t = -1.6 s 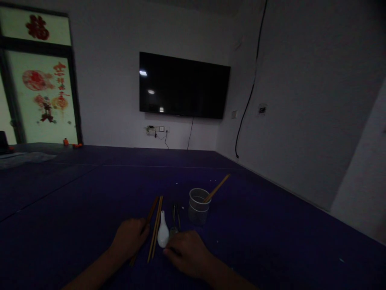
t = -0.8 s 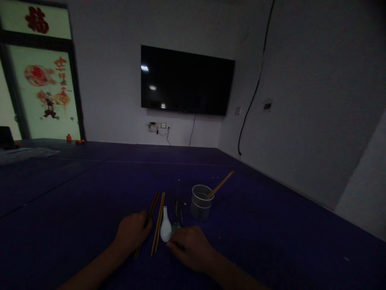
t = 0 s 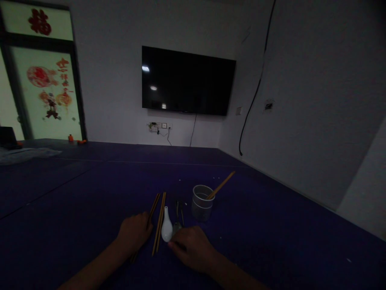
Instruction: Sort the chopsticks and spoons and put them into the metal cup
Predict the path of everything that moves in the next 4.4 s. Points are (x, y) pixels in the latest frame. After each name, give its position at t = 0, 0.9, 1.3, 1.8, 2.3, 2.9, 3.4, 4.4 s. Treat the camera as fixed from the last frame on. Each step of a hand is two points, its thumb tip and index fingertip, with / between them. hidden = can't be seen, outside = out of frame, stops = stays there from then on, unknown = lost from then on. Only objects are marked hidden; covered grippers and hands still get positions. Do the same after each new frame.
pair of darker wooden chopsticks: (146, 226) (145, 227) (146, 226) (146, 226) (145, 226) (145, 225) (145, 225) (152, 217)
left hand: (149, 222)/(146, 225) (149, 221)/(146, 226) (153, 219)/(147, 225) (153, 219)/(147, 226) (151, 219)/(146, 225) (149, 219)/(145, 226) (148, 219)/(146, 224) (158, 208)/(158, 222)
right hand: (171, 245)/(174, 250) (170, 246)/(174, 251) (169, 247)/(172, 251) (169, 248)/(172, 250) (167, 251)/(171, 251) (167, 250)/(171, 251) (168, 249)/(172, 251) (173, 226)/(170, 235)

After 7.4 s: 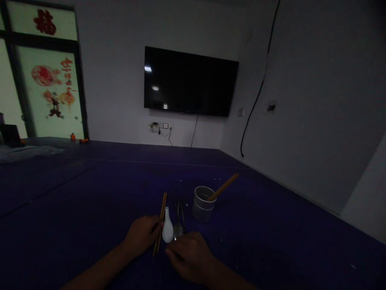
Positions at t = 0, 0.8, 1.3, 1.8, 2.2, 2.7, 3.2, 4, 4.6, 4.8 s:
right hand: (169, 251)/(173, 259) (169, 252)/(173, 259) (164, 260)/(168, 262) (166, 254)/(172, 259) (166, 256)/(172, 261) (166, 259)/(169, 262) (166, 261)/(169, 264) (165, 264)/(167, 262) stops

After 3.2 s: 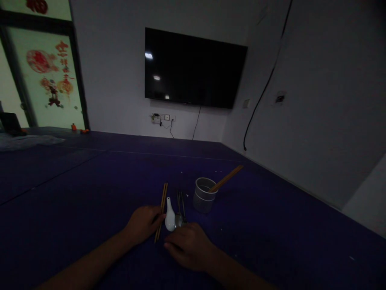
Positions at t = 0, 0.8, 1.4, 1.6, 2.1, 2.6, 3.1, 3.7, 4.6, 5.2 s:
pair of light wooden chopsticks: (161, 213) (161, 213) (161, 213) (161, 213) (161, 213) (161, 213) (160, 211) (160, 211) (150, 208) (188, 210)
left hand: (164, 214)/(160, 222) (163, 214)/(159, 222) (163, 215)/(158, 222) (163, 215)/(159, 222) (163, 215)/(157, 223) (162, 215)/(157, 223) (160, 217)/(157, 222) (159, 219)/(155, 223) (146, 214)/(146, 218) (168, 222)/(164, 226)
right hand: (167, 247)/(169, 250) (165, 250)/(167, 248) (164, 251)/(166, 248) (164, 251)/(166, 248) (163, 252)/(164, 247) (164, 251)/(164, 246) (165, 250)/(166, 248) (165, 250)/(167, 247) (165, 248)/(168, 247) (176, 220)/(174, 204)

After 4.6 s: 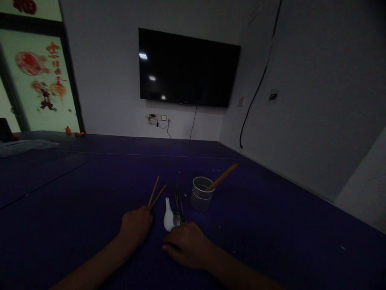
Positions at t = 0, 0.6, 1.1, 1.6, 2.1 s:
pair of light wooden chopsticks: (148, 209) (186, 209) (219, 214) (237, 193) (227, 183)
left hand: (145, 216)/(145, 219) (167, 223)/(163, 226) (163, 210)/(161, 206) (163, 212)/(163, 217) (164, 214)/(163, 220)
right hand: (164, 249)/(167, 248) (174, 220)/(172, 204) (207, 207)/(195, 207) (230, 187)/(215, 190) (216, 180)/(208, 189)

